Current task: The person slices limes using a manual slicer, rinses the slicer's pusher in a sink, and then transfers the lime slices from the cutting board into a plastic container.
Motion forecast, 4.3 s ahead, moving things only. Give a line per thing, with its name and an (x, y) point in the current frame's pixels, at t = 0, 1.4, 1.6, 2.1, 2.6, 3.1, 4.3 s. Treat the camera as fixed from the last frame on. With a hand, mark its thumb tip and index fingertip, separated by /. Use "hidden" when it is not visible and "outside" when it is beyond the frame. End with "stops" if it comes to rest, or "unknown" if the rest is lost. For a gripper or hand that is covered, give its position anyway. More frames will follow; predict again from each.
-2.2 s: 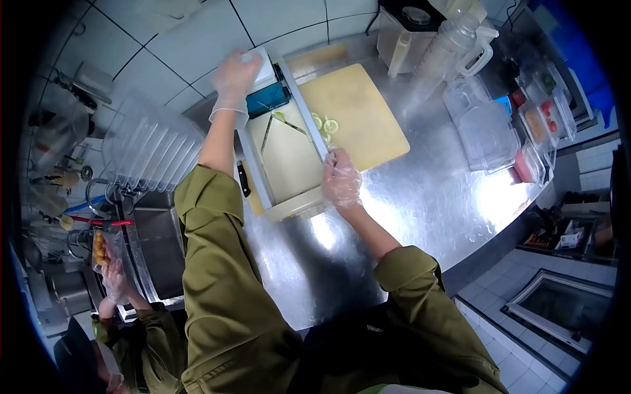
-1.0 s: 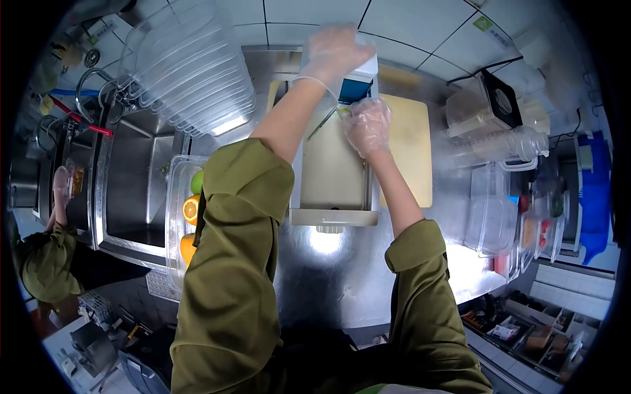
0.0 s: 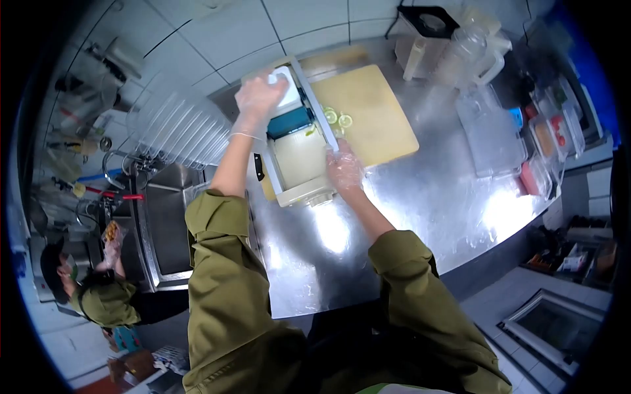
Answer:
white and teal slicer pusher: (285, 102) (284, 104) (284, 104) (284, 101) (273, 96) (263, 79) (257, 78)
pile of lime slices: (337, 121) (333, 110) (328, 109) (333, 115) (333, 115) (333, 115) hidden
left hand: (283, 78)/(270, 72) (279, 80)/(267, 72) (278, 80)/(267, 73) (279, 77)/(266, 71) (281, 92)/(271, 71) (267, 66)/(260, 52) (268, 67)/(260, 52)
right hand: (329, 152)/(338, 142) (321, 111)/(318, 116) (319, 107)/(313, 112) (312, 134)/(323, 118) (311, 148)/(305, 136) (313, 146)/(310, 137) (319, 98)/(314, 106)

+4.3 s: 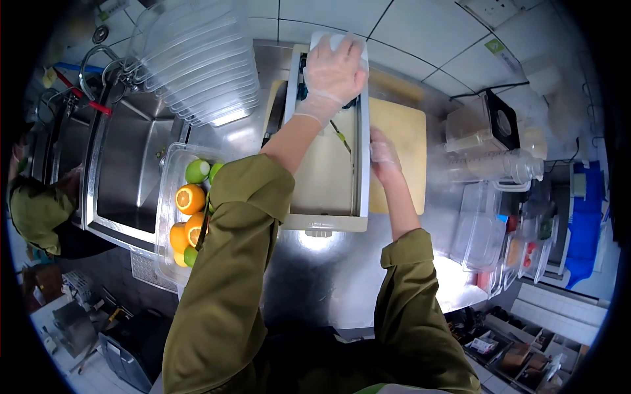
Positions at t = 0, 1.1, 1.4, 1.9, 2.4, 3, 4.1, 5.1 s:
white and teal slicer pusher: (335, 67) (342, 75) (326, 71) hidden hidden (341, 82) stops
left hand: (355, 64)/(361, 43) (357, 69)/(359, 44) (332, 54)/(331, 39) (348, 59)/(346, 38) (341, 55)/(342, 32) (355, 55)/(346, 34) stops
right hand: (372, 126)/(362, 130) (370, 141)/(360, 146) (367, 142)/(369, 144) (363, 129)/(365, 131) (358, 115)/(358, 120) (367, 118)/(356, 127) (359, 143)/(354, 139) (345, 135)/(339, 137)

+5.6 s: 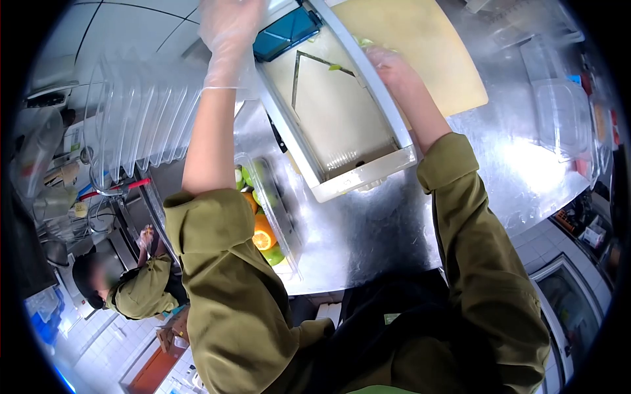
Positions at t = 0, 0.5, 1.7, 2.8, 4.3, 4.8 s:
white and teal slicer pusher: (279, 20) (280, 15) (275, 17) (270, 19) (293, 38) (226, 27)
left hand: outside outside outside outside (280, 1)/outside outside
right hand: (354, 60)/(348, 60) (344, 44)/(340, 49) (361, 34)/(364, 34) (334, 78)/(330, 68) (389, 137)/(400, 119) (389, 142)/(413, 112)

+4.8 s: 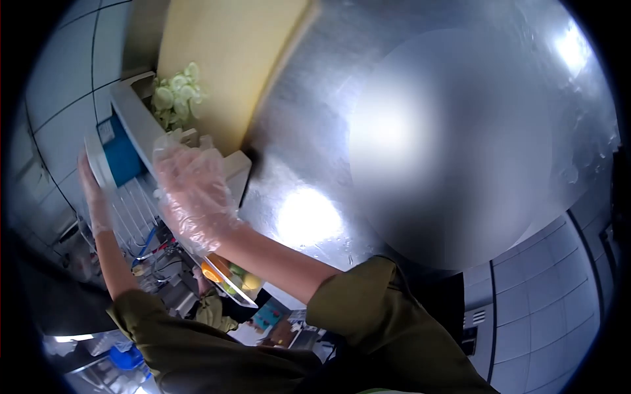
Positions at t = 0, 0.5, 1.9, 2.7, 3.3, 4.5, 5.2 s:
white and teal slicer pusher: (110, 154) (110, 172) (124, 160) (111, 161) (112, 135) (117, 159) (110, 131)
left hand: (84, 159)/(89, 147) (88, 177)/(94, 167) (94, 182)/(91, 169) (90, 185)/(88, 177) (84, 149)/(85, 146) (93, 184)/(89, 176) (83, 143)/(82, 138)
right hand: (173, 195)/(167, 153) (166, 193)/(168, 153) (165, 180)/(158, 166) (164, 202)/(151, 182) (170, 203)/(148, 181) (165, 198)/(159, 183) (163, 200)/(154, 186)

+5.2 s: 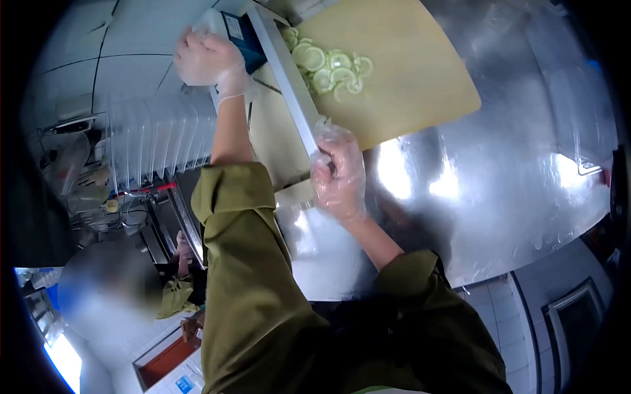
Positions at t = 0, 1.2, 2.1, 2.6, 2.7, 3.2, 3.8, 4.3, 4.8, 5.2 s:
white and teal slicer pusher: (230, 43) (248, 144) (242, 149) (242, 149) (242, 149) (237, 162) (245, 138) (225, 165) (239, 125) (219, 83)
left hand: (206, 29)/(202, 23) (186, 168)/(190, 145) (293, 243)/(291, 236) (284, 209)/(280, 190) (288, 204)/(291, 185) (314, 250)/(325, 238) (301, 264)/(304, 254) (178, 201)/(169, 181) (223, 130)/(203, 114) (197, 77)/(185, 60)
right hand: (316, 159)/(321, 142) (322, 152)/(322, 135) (319, 152)/(323, 138) (324, 148)/(325, 133) (322, 152)/(324, 136) (192, 179)/(171, 141) (196, 152)/(194, 130) (332, 151)/(337, 139) (307, 135)/(321, 127) (297, 147)/(308, 139)

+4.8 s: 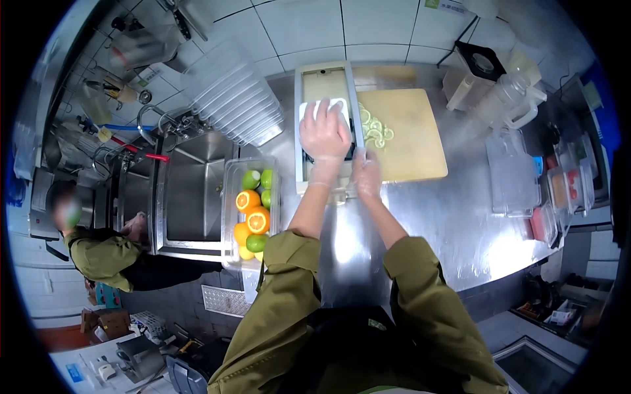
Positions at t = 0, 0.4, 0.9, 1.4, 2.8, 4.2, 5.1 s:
white and teal slicer pusher: (325, 126) (323, 96) (324, 75) (328, 100) (325, 124) (321, 130) (322, 128)
left hand: (338, 120)/(338, 104) (332, 84)/(334, 71) (332, 66)/(329, 53) (340, 87)/(332, 77) (336, 116)/(338, 100) (334, 108)/(325, 100) (336, 108)/(327, 102)
right hand: (359, 153)/(361, 155) (358, 154)/(360, 155) (357, 156)/(362, 150) (360, 155)/(364, 151) (383, 132)/(383, 132) (345, 146)/(353, 139) (360, 156)/(367, 143)

